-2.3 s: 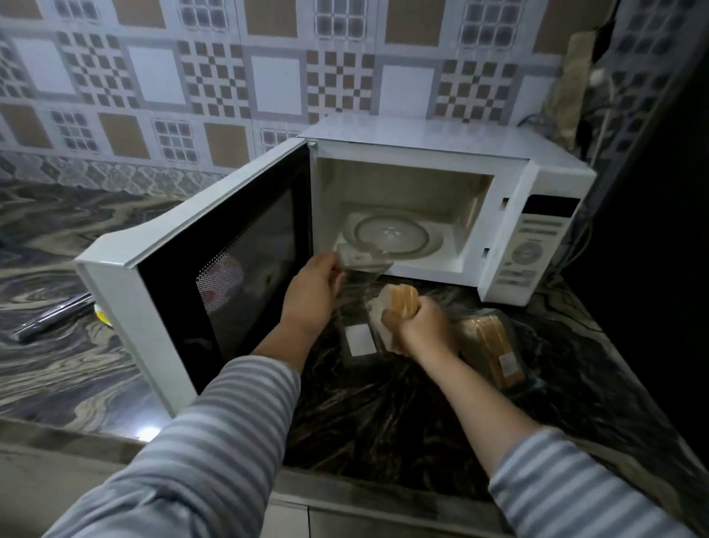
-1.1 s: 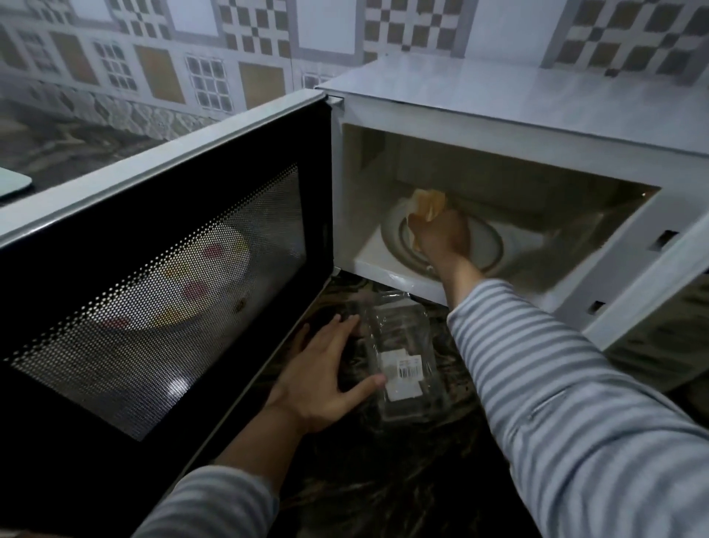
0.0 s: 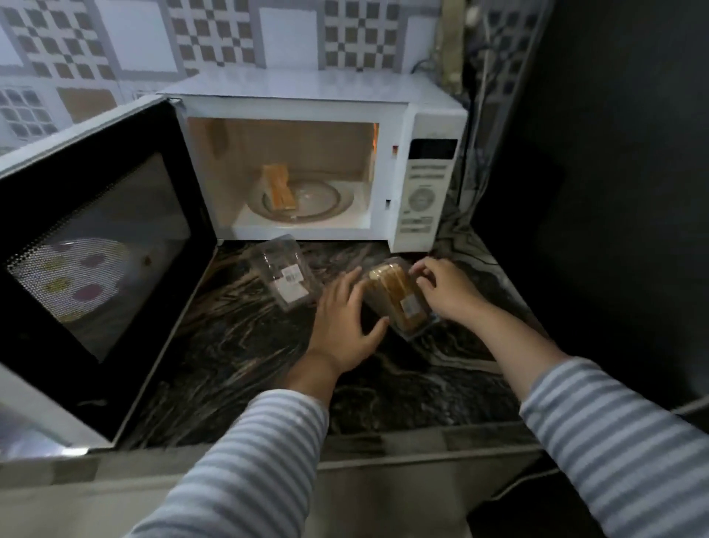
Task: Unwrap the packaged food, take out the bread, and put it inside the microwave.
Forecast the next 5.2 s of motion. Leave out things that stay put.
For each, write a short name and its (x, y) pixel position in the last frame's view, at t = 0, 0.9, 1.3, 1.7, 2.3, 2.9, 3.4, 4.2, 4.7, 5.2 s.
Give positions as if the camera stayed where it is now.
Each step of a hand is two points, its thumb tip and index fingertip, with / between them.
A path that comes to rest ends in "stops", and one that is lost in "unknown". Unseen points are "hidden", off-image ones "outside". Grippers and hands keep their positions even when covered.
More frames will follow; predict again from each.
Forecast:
triangular bread sandwich: (400, 297) (348, 286) (348, 288) (346, 288) (352, 287) (352, 293) (348, 279) (373, 304) (385, 253) (334, 186)
clear plastic sandwich box: (401, 298) (350, 287) (349, 290) (347, 289) (353, 286) (348, 271) (348, 250) (317, 287) stops
left hand: (390, 318)/(369, 278) (357, 319)/(327, 285) (360, 321)/(325, 279) (359, 323)/(323, 282) (361, 327)/(329, 280) (336, 266)/(333, 255) (337, 239)/(338, 232) (304, 287)/(305, 279) (258, 324)/(240, 301) (247, 315)/(220, 295)
right hand: (422, 276)/(412, 273) (369, 317)/(368, 319) (375, 316)/(372, 319) (374, 315)/(370, 318) (382, 305)/(376, 307) (370, 304)/(377, 284) (337, 290)/(359, 282) (364, 308)/(381, 314) (379, 257)/(393, 265) (320, 190)/(334, 199)

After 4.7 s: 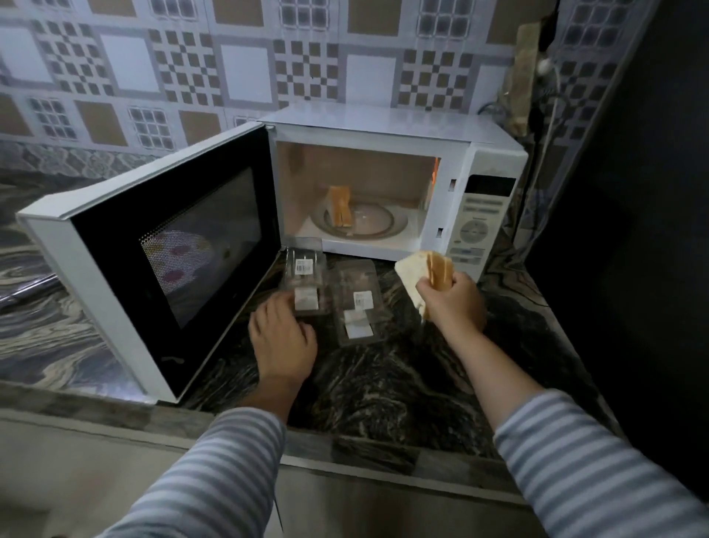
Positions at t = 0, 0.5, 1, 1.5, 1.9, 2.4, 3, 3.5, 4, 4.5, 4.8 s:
triangular bread sandwich: (427, 275) (387, 210) (370, 197) (366, 207) stops
clear plastic sandwich box: (359, 302) (359, 302) (359, 302) (359, 302) (356, 303) (362, 310) (397, 315) (406, 313) (411, 311) (413, 309) (407, 300)
left hand: (304, 323)/(291, 300) (294, 314)/(274, 293) (299, 313)/(278, 296) (298, 312)/(275, 293) (294, 310)/(278, 295) (354, 325)/(348, 315) (386, 353)/(381, 320) (395, 346)/(390, 318) (399, 336)/(397, 313) (402, 331)/(398, 315) (372, 280)/(372, 284)
right hand: (420, 278)/(433, 288) (374, 212)/(386, 222) (359, 196)/(372, 207) (362, 216)/(382, 209) (375, 277)/(383, 274) (377, 329)/(381, 319) (416, 349)/(414, 325) (428, 347)/(425, 324) (434, 344)/(432, 323) (436, 336)/(433, 317) (420, 299)/(425, 278)

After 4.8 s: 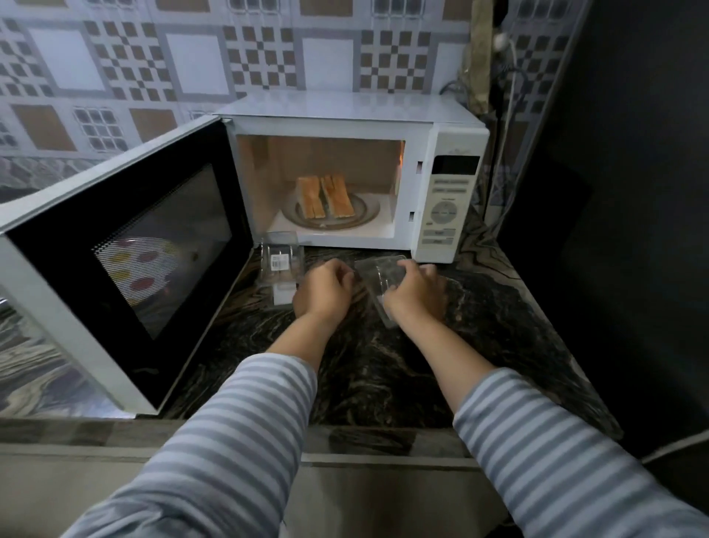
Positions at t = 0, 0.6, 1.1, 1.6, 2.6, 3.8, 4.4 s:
clear plastic sandwich box: (282, 271) (283, 275) (313, 299) (326, 301) (321, 260) (331, 86) (325, 82)
clear plastic sandwich box: (384, 286) (392, 291) (392, 291) (388, 275) (388, 254) (377, 96) (373, 78)
left hand: (347, 270)/(347, 273) (271, 285)/(260, 278) (303, 332)/(297, 311) (321, 293)/(299, 262) (345, 260)/(314, 215) (347, 74)/(318, 40) (286, 32)/(275, 47)
right hand: (396, 284)/(400, 262) (296, 287)/(298, 283) (338, 327)/(332, 311) (373, 286)/(364, 280) (373, 251)/(400, 211) (365, 70)/(389, 45) (332, 64)/(357, 52)

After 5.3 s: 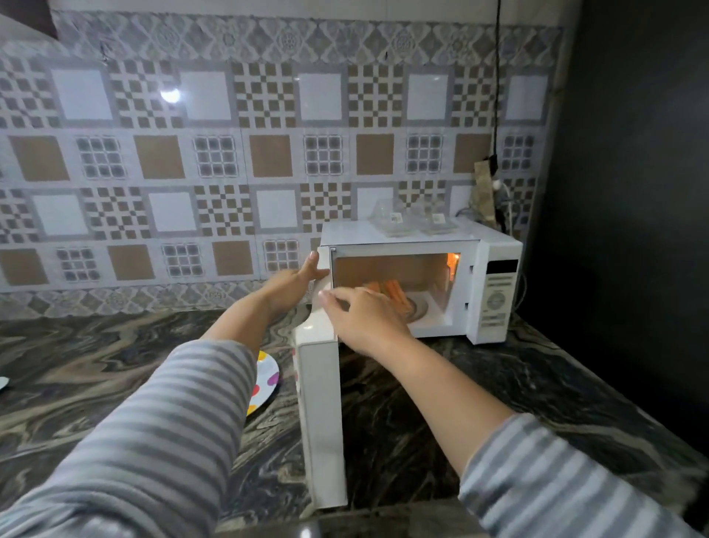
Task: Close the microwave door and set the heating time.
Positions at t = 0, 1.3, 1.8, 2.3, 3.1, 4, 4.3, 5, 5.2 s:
microwave door with dark window: (317, 372) (386, 307) (386, 304) (392, 300) (401, 293) stops
left hand: (318, 249)/(332, 270) (427, 258)/(409, 235) (425, 255)/(394, 238) (423, 253)/(393, 240) (469, 358)/(447, 338) (474, 367)/(455, 351) stops
right hand: (323, 288)/(324, 291) (456, 251)/(468, 229) (456, 251)/(464, 235) (454, 248)/(466, 236) (500, 336)/(504, 312) (499, 342)/(496, 314) (501, 334)/(503, 298) (488, 368)/(483, 350) (487, 370)/(482, 356)

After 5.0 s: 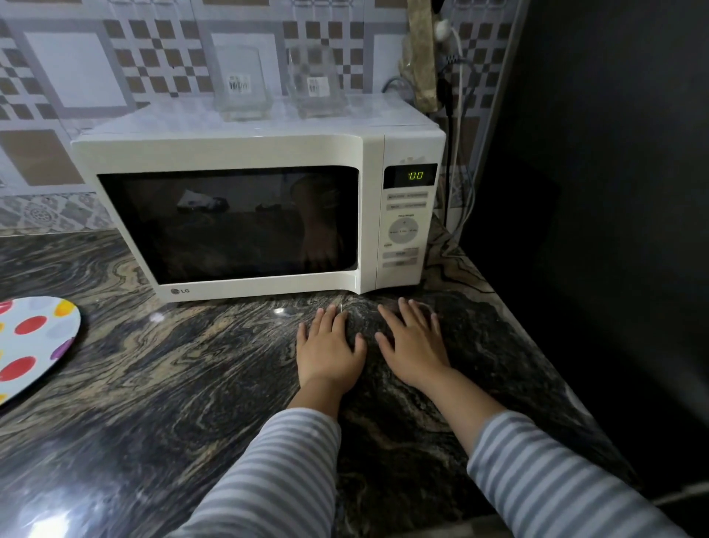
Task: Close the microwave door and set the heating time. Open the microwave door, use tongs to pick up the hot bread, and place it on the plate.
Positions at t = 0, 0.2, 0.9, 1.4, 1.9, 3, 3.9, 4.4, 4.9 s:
left hand: (359, 330)/(343, 305) (359, 331)/(343, 306) (358, 331)/(342, 305) (359, 330)/(343, 305) (359, 330)/(343, 305) (353, 231)/(336, 190) (381, 172)/(329, 120) (381, 174)/(328, 117) (383, 186)/(330, 128)
right hand: (378, 327)/(382, 299) (378, 330)/(380, 307) (379, 332)/(380, 308) (380, 332)/(381, 308) (398, 294)/(409, 254) (408, 195)/(412, 165) (387, 149)/(390, 108) stops

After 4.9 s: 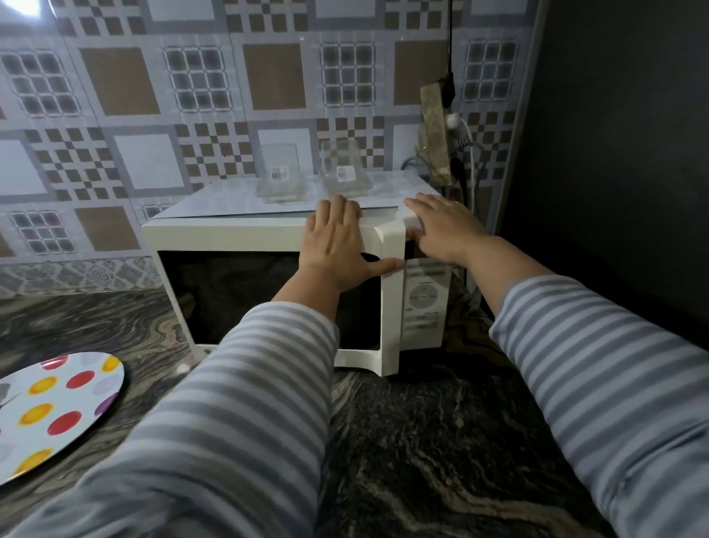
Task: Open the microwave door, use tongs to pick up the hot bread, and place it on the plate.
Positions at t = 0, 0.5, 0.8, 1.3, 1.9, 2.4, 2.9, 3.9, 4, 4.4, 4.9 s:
microwave door with dark window: (275, 295) (269, 304) (253, 323) (157, 389) (89, 416) (191, 365) stops
polka dot plate: (44, 410) (44, 410) (44, 410) (44, 410) (44, 410) (44, 410) (72, 414) (75, 419) (76, 419) (72, 422) (10, 487)
metal tongs: hidden outside outside outside outside outside outside (38, 410) (39, 409) (44, 418) outside
left hand: (403, 261)/(356, 210) (401, 287)/(343, 211) (382, 329)/(314, 235) (101, 516)/(100, 314) outside outside outside outside outside outside outside
right hand: (407, 228)/(407, 193) (382, 227)/(384, 206) (351, 261)/(361, 236) outside/(134, 338) outside outside (67, 420)/(92, 393) (68, 416)/(103, 385) (68, 415)/(104, 385) (56, 419)/(92, 388) outside/(43, 445)

